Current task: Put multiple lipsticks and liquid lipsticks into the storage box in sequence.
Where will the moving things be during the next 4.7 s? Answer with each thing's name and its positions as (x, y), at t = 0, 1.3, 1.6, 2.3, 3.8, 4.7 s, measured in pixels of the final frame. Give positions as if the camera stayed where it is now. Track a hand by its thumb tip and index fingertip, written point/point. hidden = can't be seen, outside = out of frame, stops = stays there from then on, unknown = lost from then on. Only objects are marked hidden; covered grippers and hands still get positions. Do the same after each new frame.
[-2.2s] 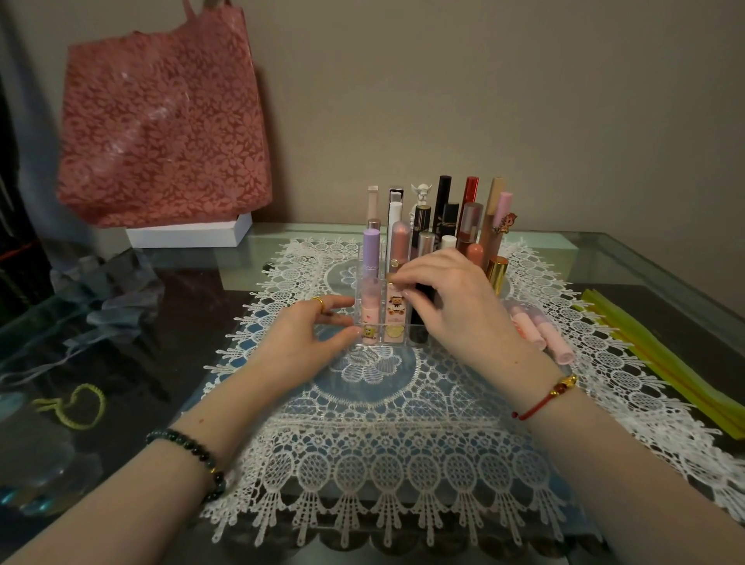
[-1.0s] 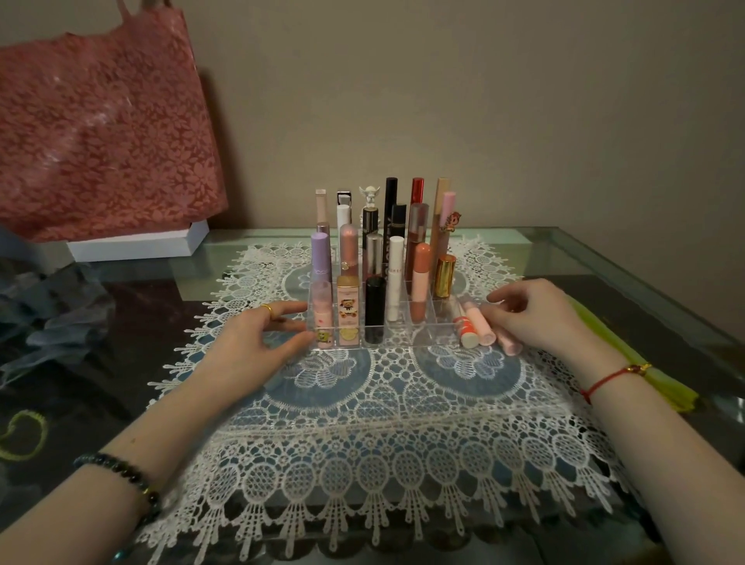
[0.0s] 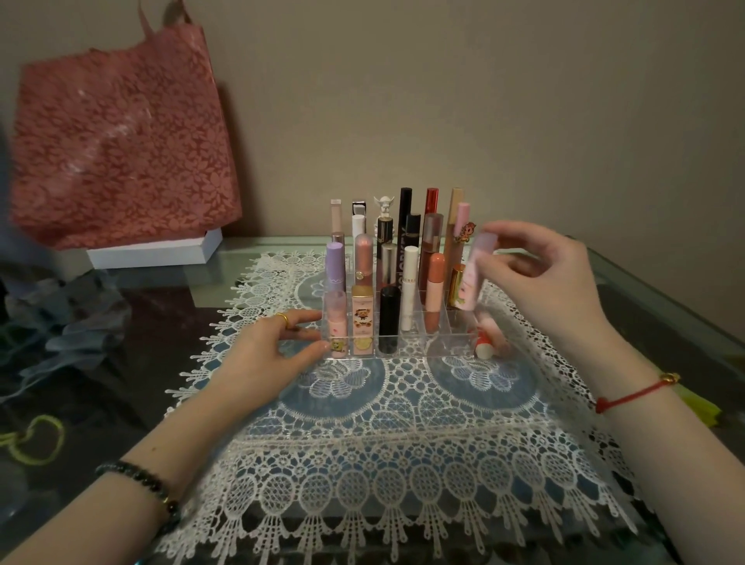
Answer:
pink lip tint with frosted lilac cap: (475, 271) (412, 322) stops
peach-pink lip tint with frosted cap: (492, 332) (492, 332) (492, 332) (492, 332) (486, 267) (439, 316)
right hand: (473, 256)/(479, 225) (405, 315)/(405, 284) (417, 301)/(418, 272) (487, 283)/(490, 260) (480, 248)/(492, 220) (433, 310)/(436, 280)

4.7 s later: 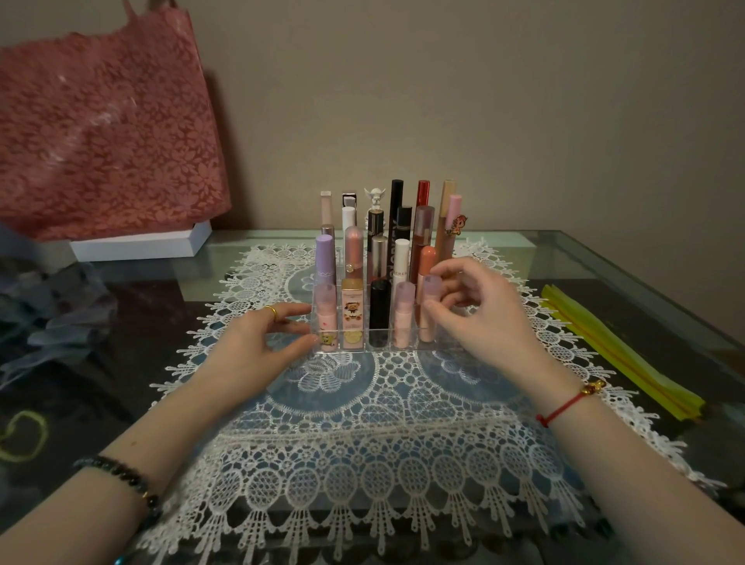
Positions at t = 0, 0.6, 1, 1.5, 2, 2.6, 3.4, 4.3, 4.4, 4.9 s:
coral lip tint with white cap: (469, 329) (469, 329) (469, 329) (473, 328) (472, 319) (474, 269) (456, 308) stops
right hand: (423, 303)/(427, 273) (432, 283)/(435, 263) (472, 273)/(476, 255) (463, 308)/(456, 295) (463, 315)/(469, 303) (468, 264)/(482, 227) (446, 300)/(461, 276) (462, 208)/(462, 183) (452, 195)/(446, 175) (446, 200)/(436, 193)

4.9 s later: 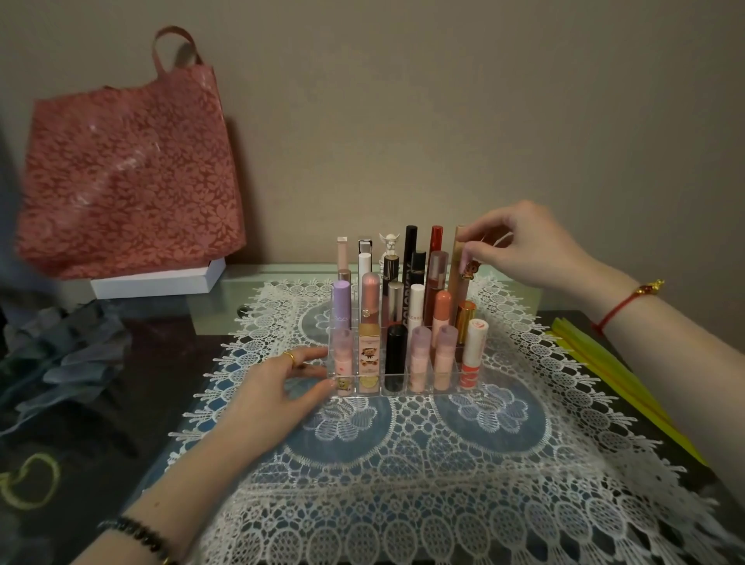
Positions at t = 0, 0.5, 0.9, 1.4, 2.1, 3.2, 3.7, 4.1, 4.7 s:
pink-capped lip gloss with charm: (464, 273) (448, 283) stops
right hand: (460, 246)/(450, 239) (448, 223)/(435, 216) (418, 247)/(399, 249) (411, 254)/(392, 249) (402, 257)/(392, 251) (428, 250)/(420, 242) (430, 256)/(421, 254) (434, 254)/(424, 253) (454, 257)/(450, 245)

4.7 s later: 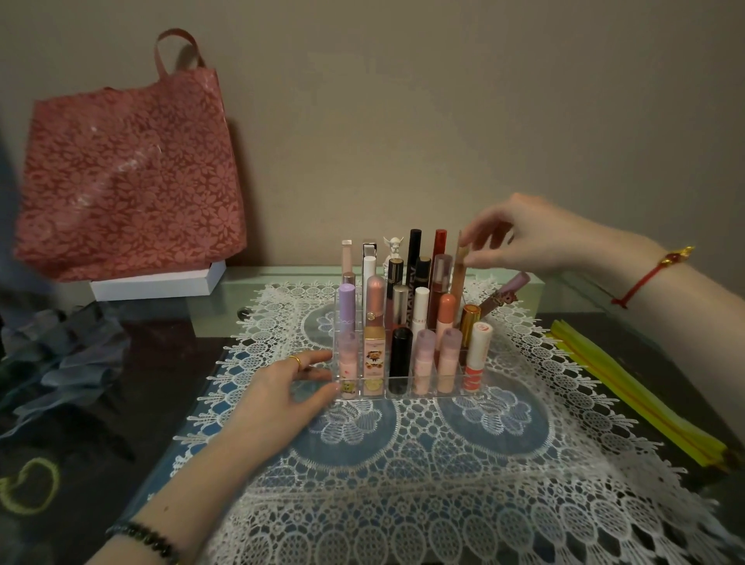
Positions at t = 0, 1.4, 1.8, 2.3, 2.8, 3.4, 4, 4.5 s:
pink-capped lip gloss with charm: (502, 295) (470, 275) (470, 275) (468, 274) (465, 264) (465, 264) (465, 264) hidden
right hand: (458, 260)/(453, 248) (456, 270)/(464, 246) (456, 273)/(464, 248) (453, 278)/(463, 252) (450, 239)/(451, 211) (364, 275)/(363, 272) (367, 274)/(360, 273) (387, 241)/(375, 229)

